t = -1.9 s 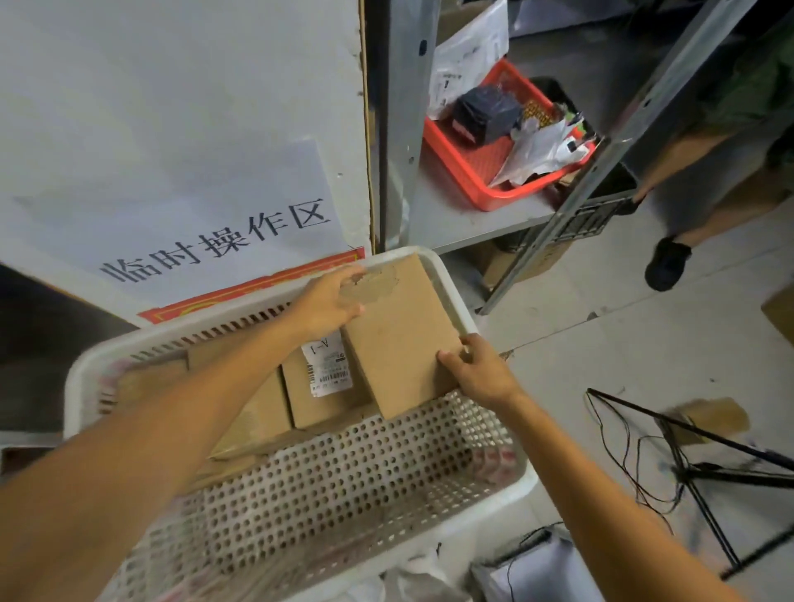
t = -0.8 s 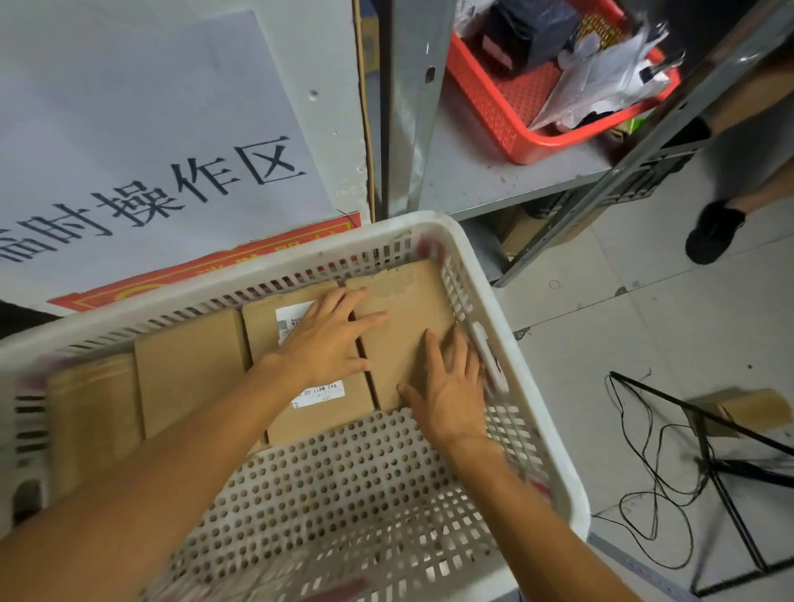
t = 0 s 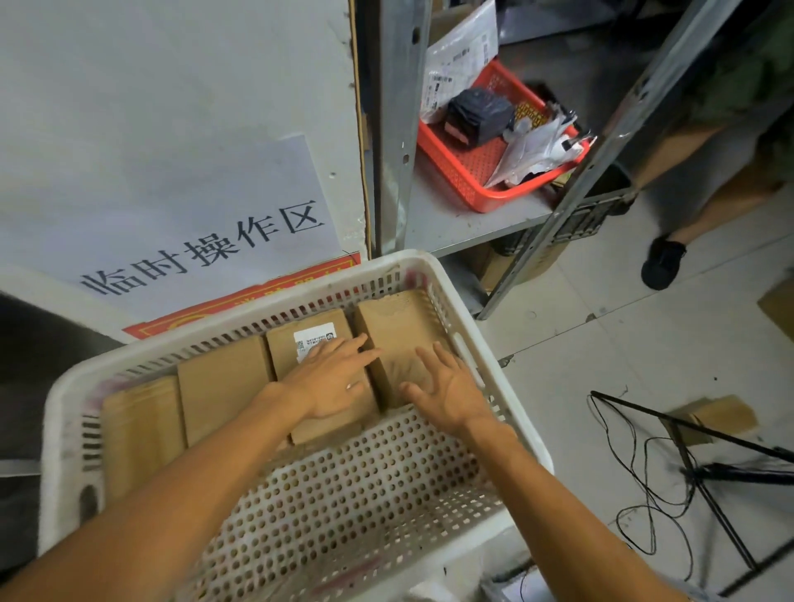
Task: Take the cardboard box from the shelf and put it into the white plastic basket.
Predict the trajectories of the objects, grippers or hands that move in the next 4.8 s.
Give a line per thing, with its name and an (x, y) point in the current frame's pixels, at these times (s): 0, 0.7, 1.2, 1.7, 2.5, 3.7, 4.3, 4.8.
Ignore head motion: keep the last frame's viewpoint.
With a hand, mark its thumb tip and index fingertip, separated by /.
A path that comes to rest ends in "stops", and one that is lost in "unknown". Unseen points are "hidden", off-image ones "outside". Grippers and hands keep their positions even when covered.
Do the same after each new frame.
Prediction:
left hand: (366, 378)/(383, 342) (91, 355)/(111, 270) unknown
right hand: (403, 382)/(415, 341) (223, 332)/(259, 245) unknown

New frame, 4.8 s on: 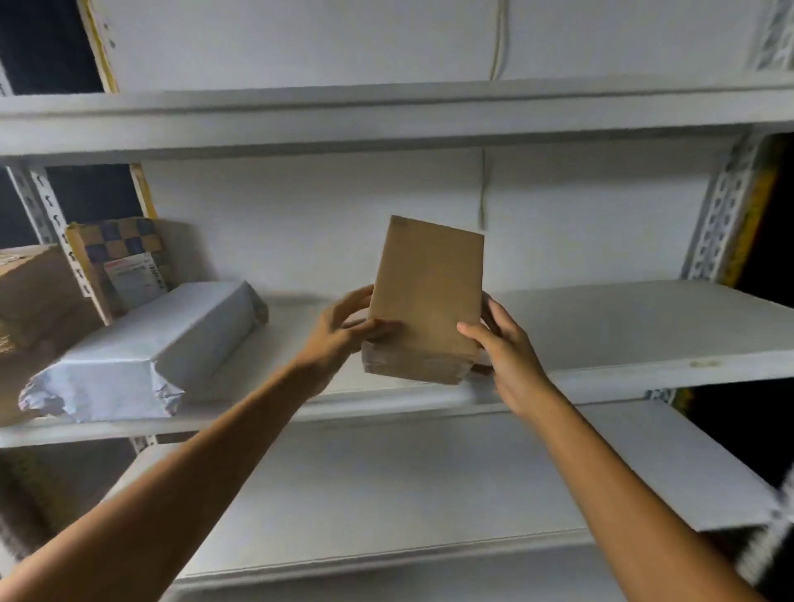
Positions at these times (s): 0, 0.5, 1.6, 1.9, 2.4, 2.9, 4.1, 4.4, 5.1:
plain brown cardboard box: (426, 299) (681, 368) hidden hidden outside outside outside outside outside
left hand: (392, 327)/(390, 291) (624, 380)/(619, 339) unknown
right hand: (457, 325)/(464, 288) (724, 409)/(765, 371) unknown

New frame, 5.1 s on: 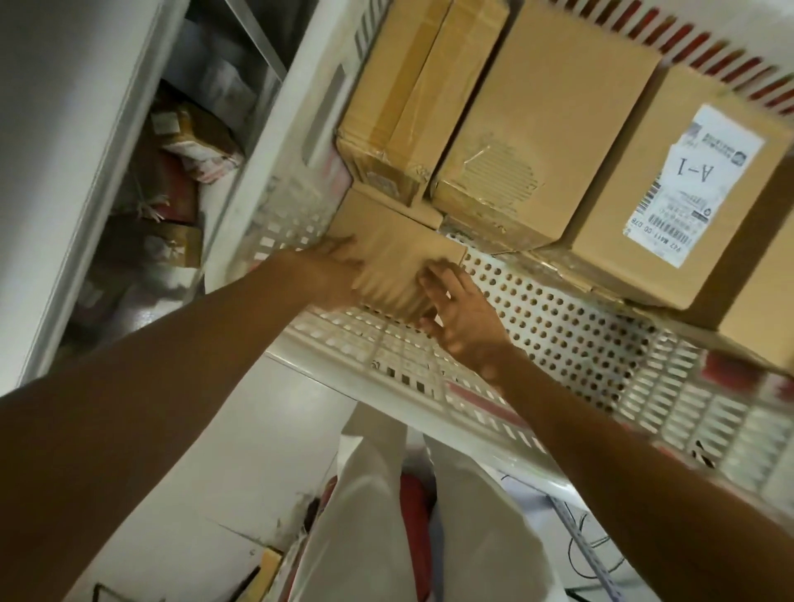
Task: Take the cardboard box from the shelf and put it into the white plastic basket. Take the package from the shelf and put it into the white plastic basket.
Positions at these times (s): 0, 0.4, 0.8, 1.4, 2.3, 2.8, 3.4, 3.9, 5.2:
plain brown cardboard box: (392, 254) (369, 297) stops
left hand: (361, 296)/(363, 256) (387, 262)/(417, 198) unknown
right hand: (417, 317)/(419, 269) (419, 272)/(443, 224) unknown

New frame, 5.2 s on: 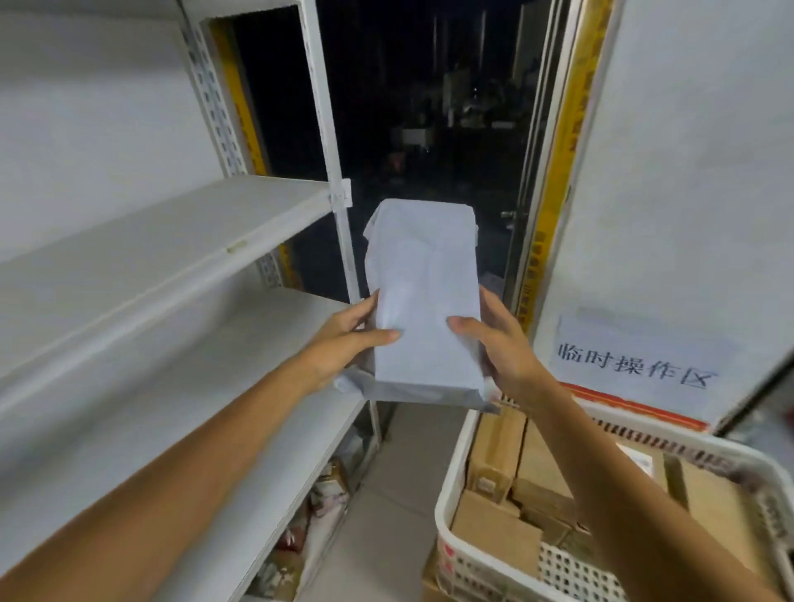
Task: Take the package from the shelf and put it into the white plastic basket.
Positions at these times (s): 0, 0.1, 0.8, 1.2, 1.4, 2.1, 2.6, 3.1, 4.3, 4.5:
grey plastic-wrapped package: (424, 302) (458, 313) (604, 422) (575, 434) (573, 445) (591, 462) (564, 506) (549, 535) (529, 515) (529, 515)
left hand: (401, 335)/(396, 291) (437, 345)/(432, 303) (575, 443)/(579, 407) (558, 455)/(546, 423) (563, 471)/(547, 439) (576, 491)/(574, 460) (534, 528)/(559, 463) (516, 547)/(547, 503) (523, 505)/(527, 480) (521, 468)/(523, 444)
right hand: (448, 318)/(455, 288) (481, 332)/(486, 304) (619, 452)/(639, 429) (589, 454)/(599, 441) (586, 456)/(588, 441) (569, 507)/(589, 453) (588, 569)/(564, 485) (571, 595)/(544, 515) (572, 523)/(575, 510) (555, 473)/(559, 459)

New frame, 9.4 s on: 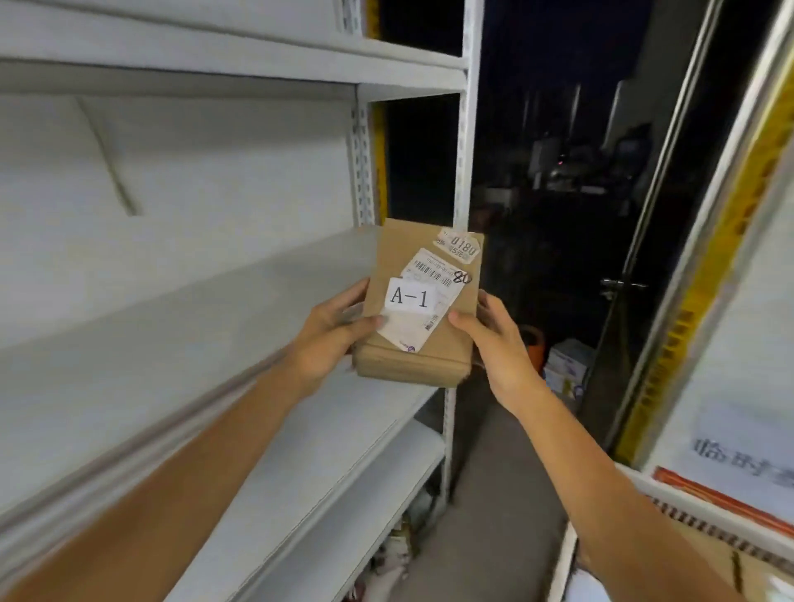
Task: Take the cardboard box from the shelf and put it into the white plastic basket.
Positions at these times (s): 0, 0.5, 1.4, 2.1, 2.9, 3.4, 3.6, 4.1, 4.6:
taped cardboard box with A-1 and 80 labels: (419, 302) (640, 437) outside outside outside hidden hidden hidden hidden
left hand: (387, 319)/(381, 275) (601, 441)/(594, 398) outside/(789, 557) outside (551, 391)/(555, 367) (353, 293)/(351, 265) (272, 322)/(272, 286) outside unknown
right hand: (451, 313)/(461, 288) (680, 461)/(697, 449) outside outside (611, 399)/(617, 377) (441, 268)/(432, 242) (369, 267)/(356, 247) outside unknown

